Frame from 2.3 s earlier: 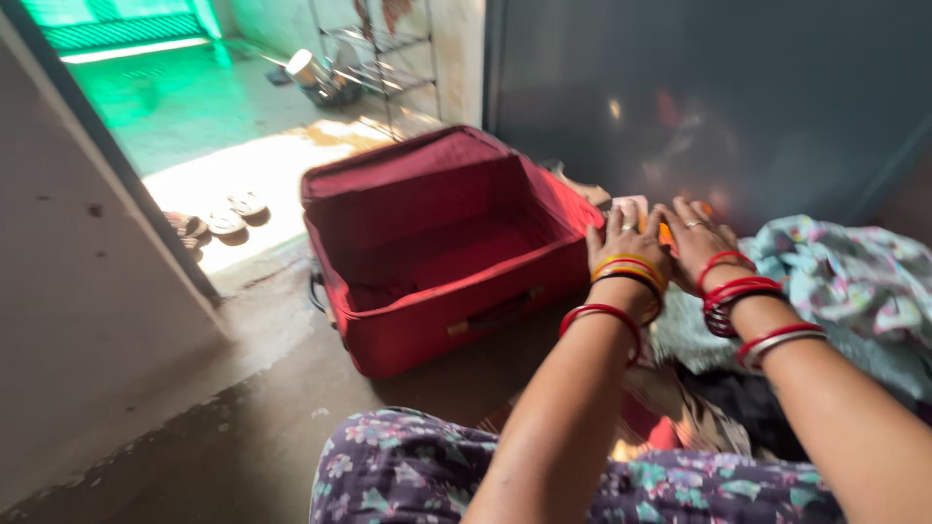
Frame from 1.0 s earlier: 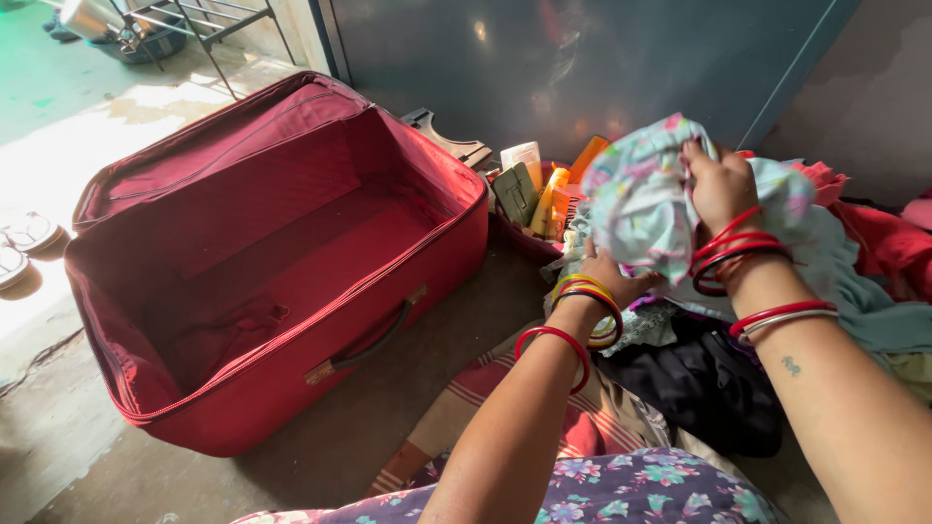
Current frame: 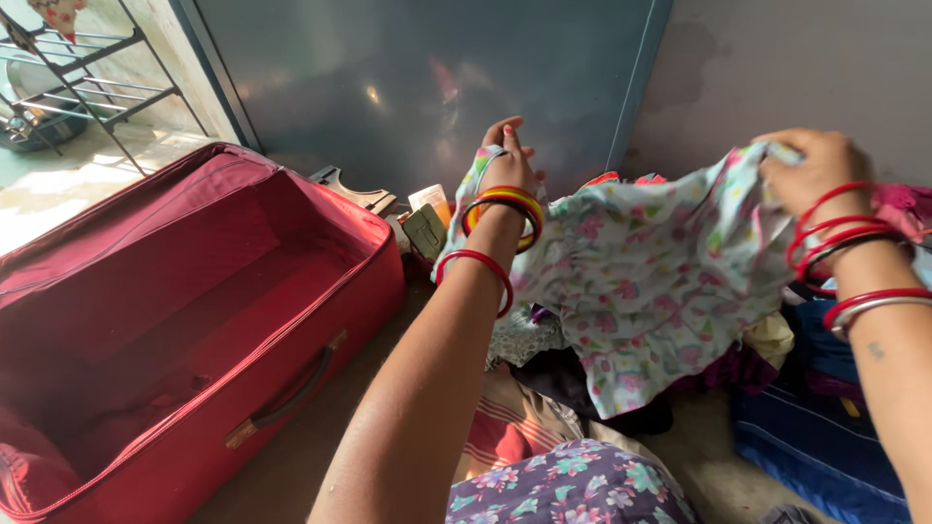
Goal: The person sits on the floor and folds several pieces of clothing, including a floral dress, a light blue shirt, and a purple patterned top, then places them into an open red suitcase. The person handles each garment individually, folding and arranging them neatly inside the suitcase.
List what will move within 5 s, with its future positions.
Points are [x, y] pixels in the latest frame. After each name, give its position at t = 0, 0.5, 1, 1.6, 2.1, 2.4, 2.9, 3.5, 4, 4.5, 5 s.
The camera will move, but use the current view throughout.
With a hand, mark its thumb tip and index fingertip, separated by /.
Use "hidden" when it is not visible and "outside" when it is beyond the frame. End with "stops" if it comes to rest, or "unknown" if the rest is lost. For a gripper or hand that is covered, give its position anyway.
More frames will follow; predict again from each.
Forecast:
pale floral dress: [648, 269] [590, 308] [628, 255] [567, 310] [558, 311] [534, 340] [544, 279] [551, 315] [537, 308] [534, 317] [519, 296]
left hand: [508, 127]/[518, 122] [592, 153]/[578, 143] [518, 210]/[505, 164] [590, 192]/[570, 191] [529, 200]/[521, 183] [509, 204]/[501, 184] [494, 173]/[489, 139] [461, 208]/[434, 186] [455, 220]/[415, 192] [448, 232]/[408, 199] [434, 242]/[434, 225]
right hand: [767, 166]/[763, 145] [577, 240]/[583, 231] [682, 124]/[653, 137] [604, 142]/[568, 164] [595, 219]/[592, 206] [581, 301]/[577, 317] [599, 276]/[584, 258] [613, 231]/[618, 214] [588, 256]/[630, 166] [601, 205]/[606, 189] [595, 249]/[593, 206]

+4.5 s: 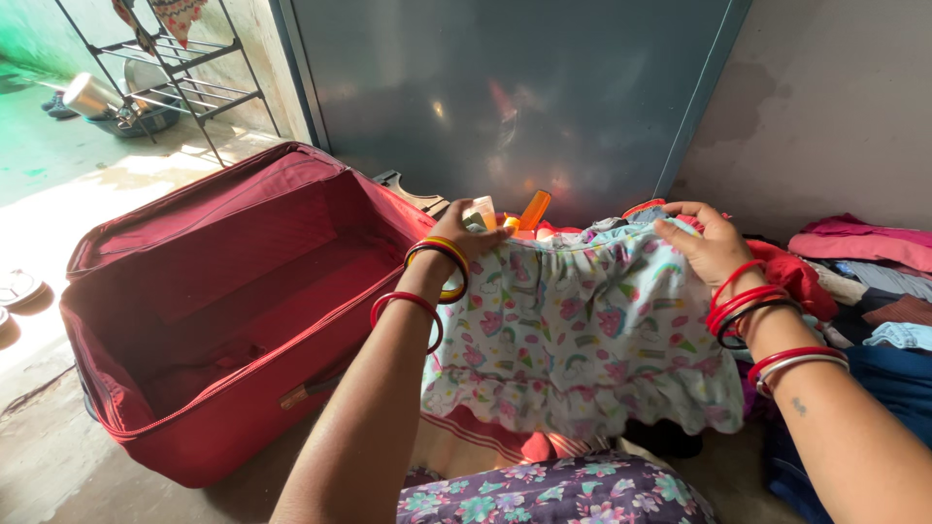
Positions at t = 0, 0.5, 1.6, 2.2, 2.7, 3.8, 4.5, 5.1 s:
pale floral dress: [582, 323] [571, 302] [685, 146] [630, 271] [633, 271] [656, 256] [681, 260] [673, 268]
left hand: [509, 235]/[472, 203] [494, 243]/[495, 229] [572, 148]/[583, 143] [554, 325]/[540, 303] [546, 305]/[523, 311] [665, 335]/[658, 269] [667, 308]/[653, 252] [653, 287]/[599, 253]
right hand: [657, 224]/[663, 210] [648, 266]/[649, 226] [804, 149]/[787, 131] [701, 332]/[692, 308] [611, 294]/[619, 254] [665, 282]/[677, 270] [754, 296]/[759, 268] [717, 306]/[731, 271]

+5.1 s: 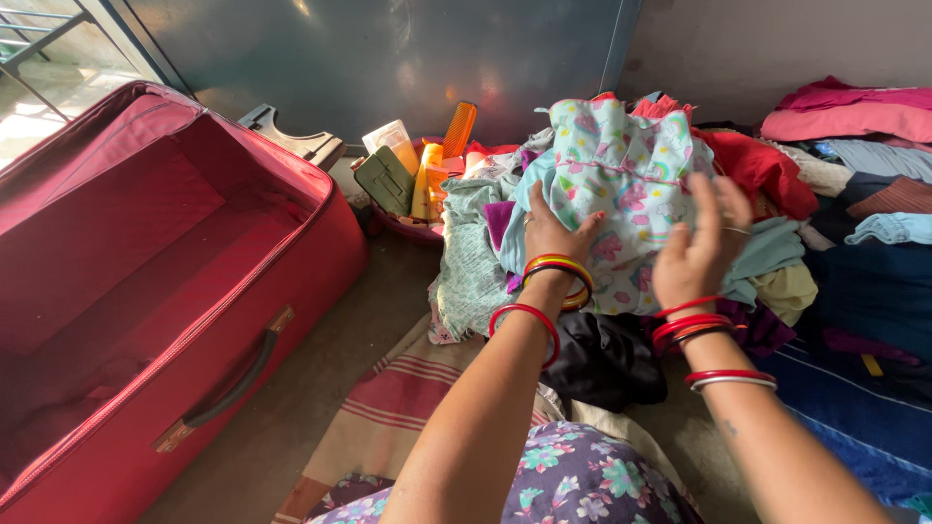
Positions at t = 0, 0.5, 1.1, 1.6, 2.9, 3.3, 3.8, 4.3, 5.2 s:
pale floral dress: [623, 189] [593, 209] [647, 184] [649, 172] [562, 179] [548, 200] [491, 212] [517, 177] [463, 190]
left hand: [600, 217]/[531, 182] [536, 219]/[516, 178] [631, 244]/[625, 175] [616, 249]/[612, 178] [492, 275]/[469, 233] [466, 247]/[411, 174] [567, 261]/[529, 134] [349, 267]/[403, 249] [329, 225]/[328, 212]
right hand: [680, 230]/[697, 185] [587, 235]/[614, 193] [696, 218]/[722, 211] [677, 230]/[685, 223] [656, 155]/[607, 136] [641, 155]/[591, 142] [565, 178]/[512, 147] [627, 149]/[596, 117] [576, 161]/[549, 140]

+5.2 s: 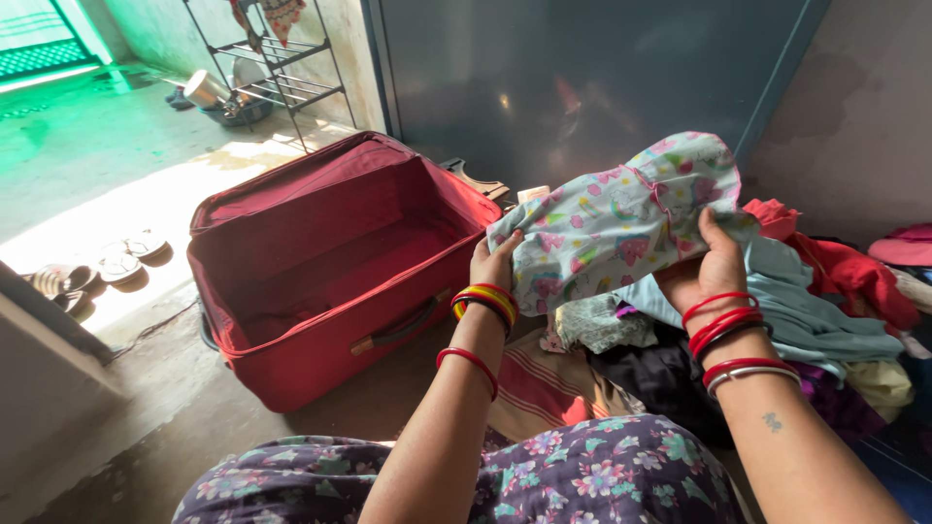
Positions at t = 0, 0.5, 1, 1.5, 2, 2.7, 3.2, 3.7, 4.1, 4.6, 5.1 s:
pale floral dress: [615, 226] [596, 224] [518, 214] [408, 232] [444, 251] [455, 249] [377, 284] [379, 293] [372, 308] [333, 298] [334, 284]
left hand: [516, 233]/[511, 227] [474, 230]/[498, 223] [444, 235]/[434, 221] [337, 261]/[325, 248] [387, 285]/[367, 264] [401, 276]/[373, 250] [333, 303]/[313, 290] [337, 310]/[318, 302] [323, 321]/[309, 312] [297, 333]/[286, 323] [333, 328]/[333, 321]
right hand: [702, 216]/[683, 203] [654, 231]/[645, 219] [572, 210]/[565, 201] [447, 226]/[448, 215] [491, 245]/[486, 237] [505, 244]/[500, 235] [423, 268]/[433, 273] [423, 274]/[437, 282] [422, 288]/[438, 297] [370, 271]/[375, 266] [350, 277]/[350, 259]

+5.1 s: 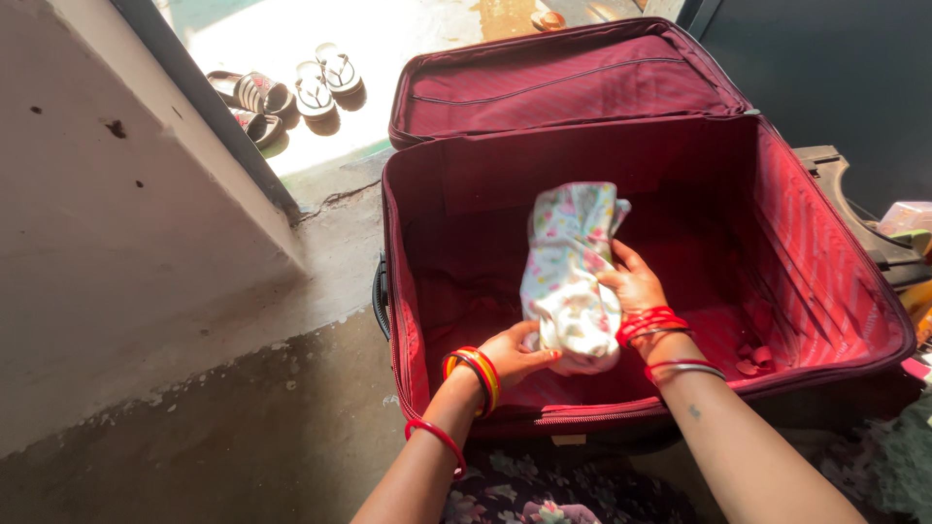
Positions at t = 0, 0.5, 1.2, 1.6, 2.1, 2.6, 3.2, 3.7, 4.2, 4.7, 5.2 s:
pale floral dress: [572, 277] [585, 288] [584, 292] [584, 293] [576, 295] [509, 287] [534, 285] [498, 290] [479, 306] [472, 315] [468, 316]
red suitcase strap: [473, 291] [475, 291] [474, 224] [348, 209] [385, 255] [383, 252] [451, 291] hidden hidden hidden hidden
left hand: [556, 354]/[553, 328] [486, 352]/[498, 294] [484, 249]/[478, 243] [340, 201]/[335, 197] [377, 271]/[380, 275] [379, 265]/[345, 256] [414, 238]/[401, 213] [468, 281]/[456, 248] [476, 353]/[479, 305] [466, 354]/[462, 314] [475, 386]/[467, 317]
right hand: [597, 276]/[602, 241] [604, 284]/[608, 253] [604, 287]/[607, 256] [606, 291]/[608, 259] [601, 291]/[602, 260] [531, 283]/[528, 251] [548, 280]/[554, 250] [511, 285]/[507, 257] [499, 353]/[495, 301] [492, 372]/[476, 325] [504, 356]/[487, 310]

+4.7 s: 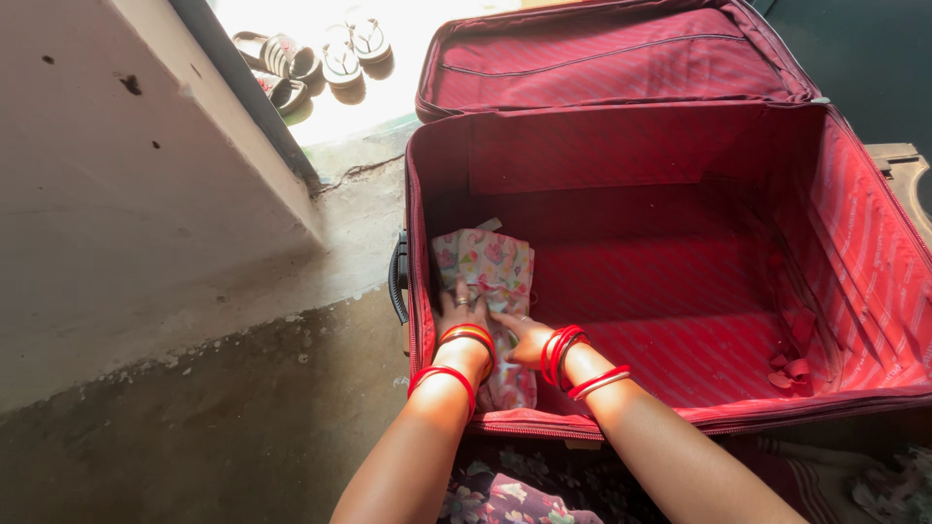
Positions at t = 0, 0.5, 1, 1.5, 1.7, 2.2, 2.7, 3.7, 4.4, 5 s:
pale floral dress: [489, 298] [485, 299] [475, 281] stops
left hand: [481, 339]/[480, 298] [488, 373]/[485, 301] [585, 302]/[558, 242] [848, 393]/[832, 304] outside outside outside outside outside outside
right hand: [507, 360]/[493, 310] [521, 345]/[507, 296] [596, 323]/[587, 262] [819, 389]/[828, 314] [930, 444]/outside outside outside outside outside outside

